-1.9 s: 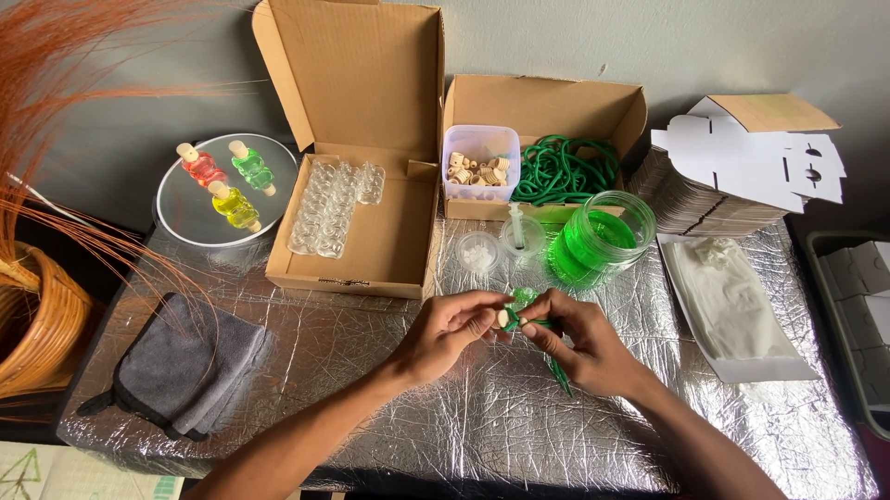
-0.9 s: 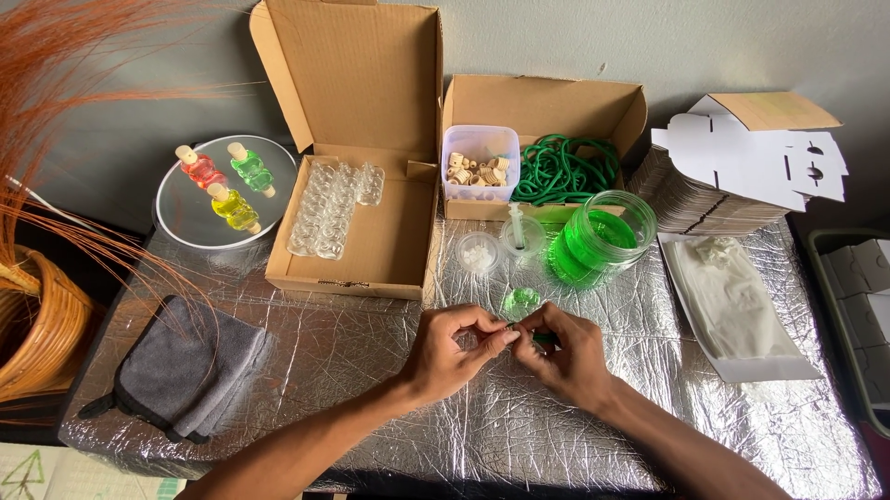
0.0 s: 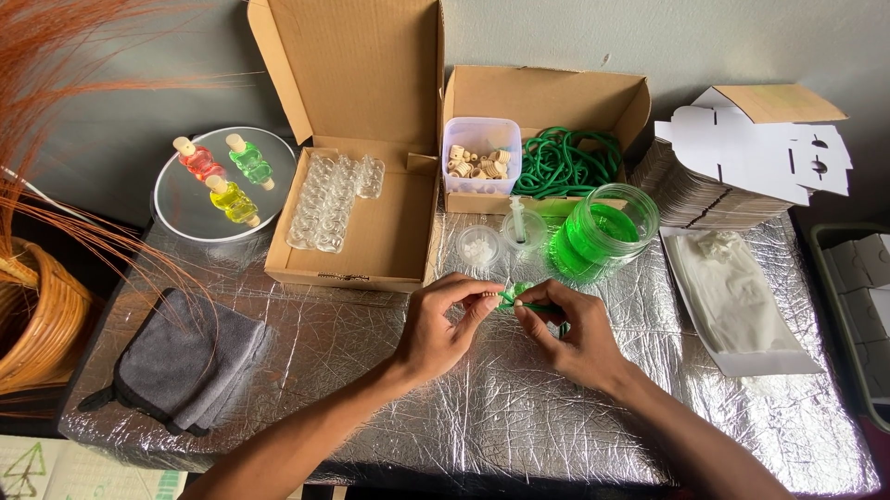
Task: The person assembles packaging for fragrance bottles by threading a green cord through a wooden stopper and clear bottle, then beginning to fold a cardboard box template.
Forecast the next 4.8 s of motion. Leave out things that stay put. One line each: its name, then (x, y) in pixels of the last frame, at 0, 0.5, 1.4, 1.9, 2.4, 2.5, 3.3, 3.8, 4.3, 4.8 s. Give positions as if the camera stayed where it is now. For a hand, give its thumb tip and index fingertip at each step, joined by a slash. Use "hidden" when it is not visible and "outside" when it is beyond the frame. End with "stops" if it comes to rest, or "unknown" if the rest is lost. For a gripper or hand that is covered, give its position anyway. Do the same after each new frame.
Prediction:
small glass bottle of green liquid: (520, 292) (520, 292) (520, 292) (520, 292) (520, 292) (519, 296) (508, 310) (498, 295) (488, 287) (491, 296)
wooden cap with green cord: (510, 301) (507, 308) (511, 320) (583, 274) (556, 307) (556, 309) (536, 298) (545, 295) (533, 290) (530, 292)
left hand: (492, 300)/(500, 292) (494, 305)/(504, 301) (503, 321)/(495, 291) (504, 318)/(502, 303) (507, 322)/(506, 308) (508, 325)/(505, 308) (507, 333)/(504, 304) (491, 301)/(496, 297) (478, 288)/(487, 287) (485, 294)/(492, 299)
right hand: (516, 315)/(516, 309) (515, 319)/(506, 309) (503, 335)/(493, 305) (569, 276)/(559, 262) (536, 301)/(528, 293) (532, 302)/(526, 291) (520, 301)/(513, 299) (531, 287)/(517, 282) (522, 302)/(523, 276) (525, 302)/(518, 282)

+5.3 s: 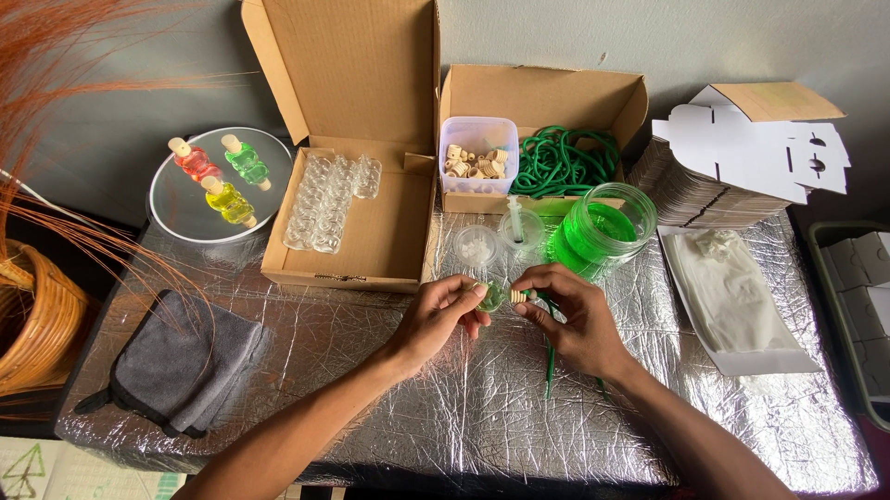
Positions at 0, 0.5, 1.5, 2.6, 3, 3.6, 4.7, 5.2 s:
left hand: (483, 288)/(492, 304) (487, 293)/(492, 303) (488, 307)/(495, 288) (482, 293)/(488, 279) (487, 297)/(493, 284) stops
right hand: (516, 307)/(512, 287) (517, 308)/(514, 285) (522, 295)/(515, 278) (563, 276)/(559, 271) (523, 314)/(522, 288) (525, 305)/(528, 306) (521, 308)/(515, 288) (520, 310)/(522, 301)

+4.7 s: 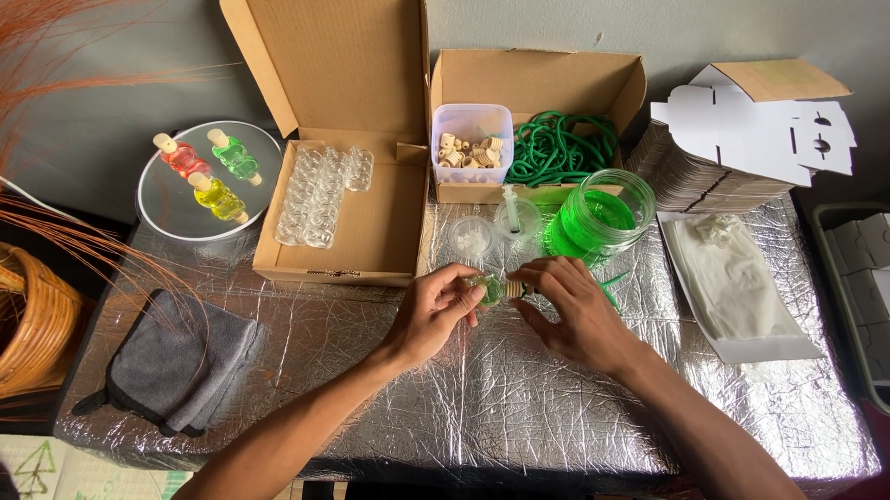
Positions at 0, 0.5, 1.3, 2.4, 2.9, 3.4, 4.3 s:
right hand: (518, 302)/(512, 282) (517, 303)/(519, 294) (572, 248)/(564, 250) (519, 304)/(520, 299) (551, 277)/(540, 273) (662, 227)/(648, 226) (519, 304)/(515, 290)

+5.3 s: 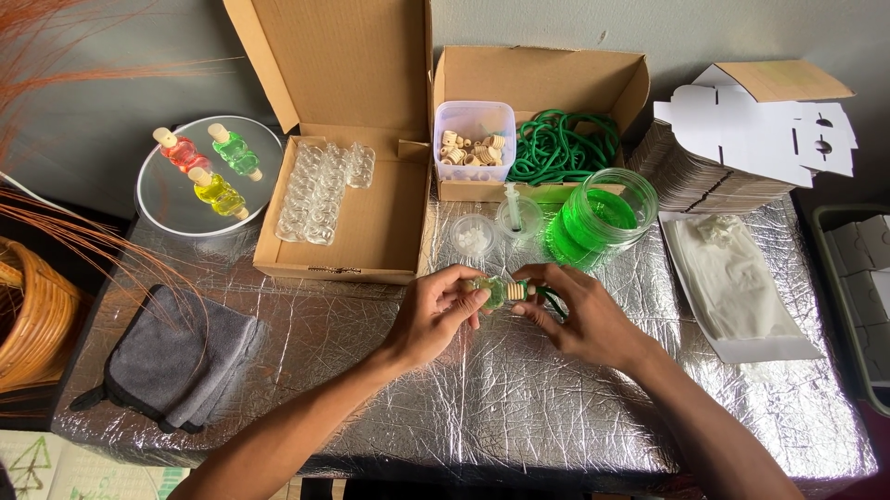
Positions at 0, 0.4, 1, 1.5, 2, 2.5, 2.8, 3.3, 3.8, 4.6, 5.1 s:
small glass bottle of green liquid: (491, 292) (484, 286) (492, 295) (493, 298) (494, 299) (495, 301) (494, 301) (494, 301) (494, 297) (468, 270) (474, 277)
wooden cap with green cord: (516, 292) (509, 281) (516, 295) (516, 297) (518, 298) (518, 300) (518, 298) (518, 298) (518, 293) (493, 265) (499, 272)
left hand: (485, 295)/(493, 284) (480, 286)/(488, 279) (484, 295)/(492, 291) (489, 304)/(493, 301) (491, 306)/(493, 303) (495, 311)/(493, 301) (495, 312)/(493, 298) (495, 313)/(494, 303) (496, 313)/(493, 300) (462, 269)/(470, 268) (468, 281)/(472, 278)
right hand: (516, 312)/(511, 283) (615, 238)/(613, 225) (515, 306)/(515, 290) (519, 306)/(523, 293) (516, 308)/(517, 294) (515, 309)/(517, 295) (514, 309)/(515, 294) (514, 310)/(516, 294) (517, 303)/(513, 288) (600, 242)/(599, 238) (685, 229)/(678, 226)

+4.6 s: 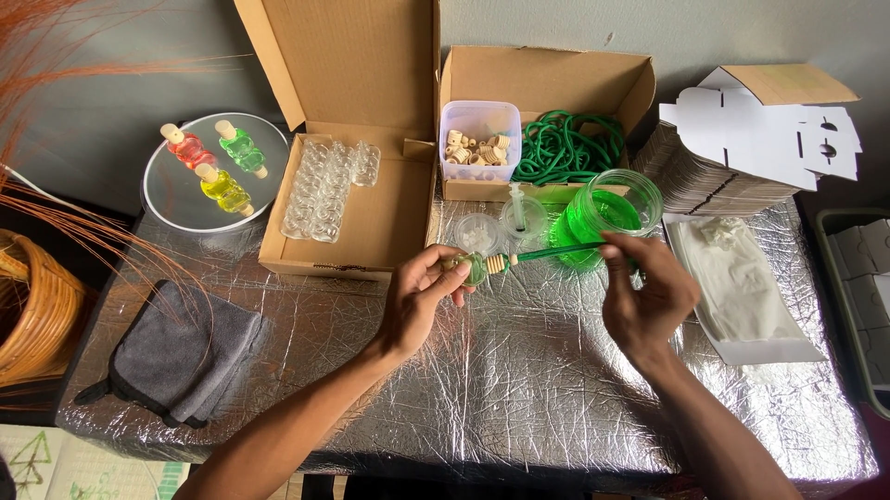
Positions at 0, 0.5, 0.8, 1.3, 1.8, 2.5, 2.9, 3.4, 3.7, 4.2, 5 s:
small glass bottle of green liquid: (473, 268) (478, 276) (478, 275) (492, 287) (502, 305) (504, 312) (504, 314) (497, 300) (506, 302) (527, 275) (523, 275)
wooden cap with green cord: (498, 264) (503, 270) (503, 271) (518, 285) (522, 294) (524, 301) (526, 304) (509, 281) (525, 295) (536, 267) (533, 267)
left hand: (466, 268)/(474, 267) (472, 279)/(476, 276) (472, 280)/(476, 276) (490, 297)/(495, 280) (504, 319)/(511, 298) (507, 325)/(519, 286) (508, 327)/(519, 289) (503, 317)/(484, 251) (515, 328)/(485, 248) (512, 322)/(505, 287) (520, 343)/(517, 341)
right hand: (604, 242)/(603, 238) (690, 229)/(682, 226) (742, 240)/(725, 229) (544, 286)/(532, 268) (536, 291)/(527, 289) (539, 293)/(527, 286) (540, 291)/(529, 288) (539, 295)/(519, 285) (516, 313)/(513, 305) (536, 284)/(533, 270) (531, 285)/(531, 273)

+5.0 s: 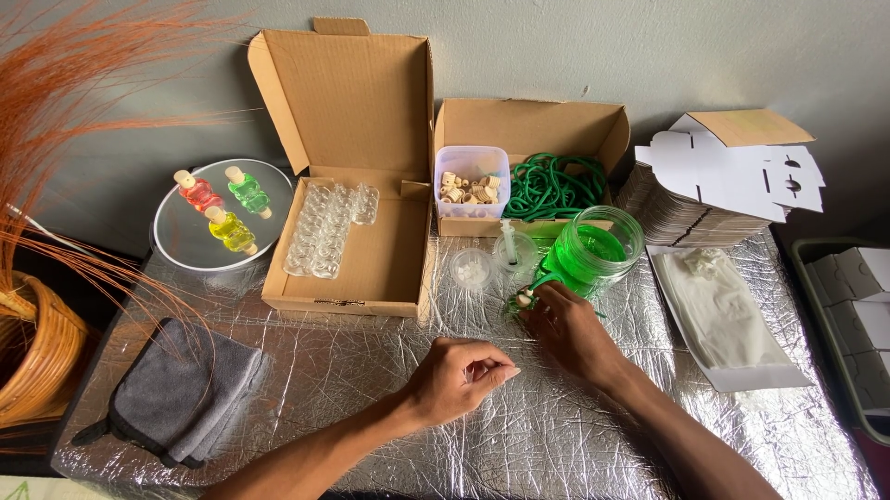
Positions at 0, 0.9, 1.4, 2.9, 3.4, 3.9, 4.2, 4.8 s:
flat white cardboard box template: (727, 175) (727, 175) (727, 175) (727, 175) (727, 167) (740, 167) (744, 177) (727, 205)
right hand: (524, 317)/(524, 305) (532, 308)/(537, 287) (737, 219)/(747, 229) (663, 187)/(709, 192) (666, 183)/(708, 198) (674, 185)/(722, 196) (677, 208)/(725, 211) (675, 267)/(722, 246)

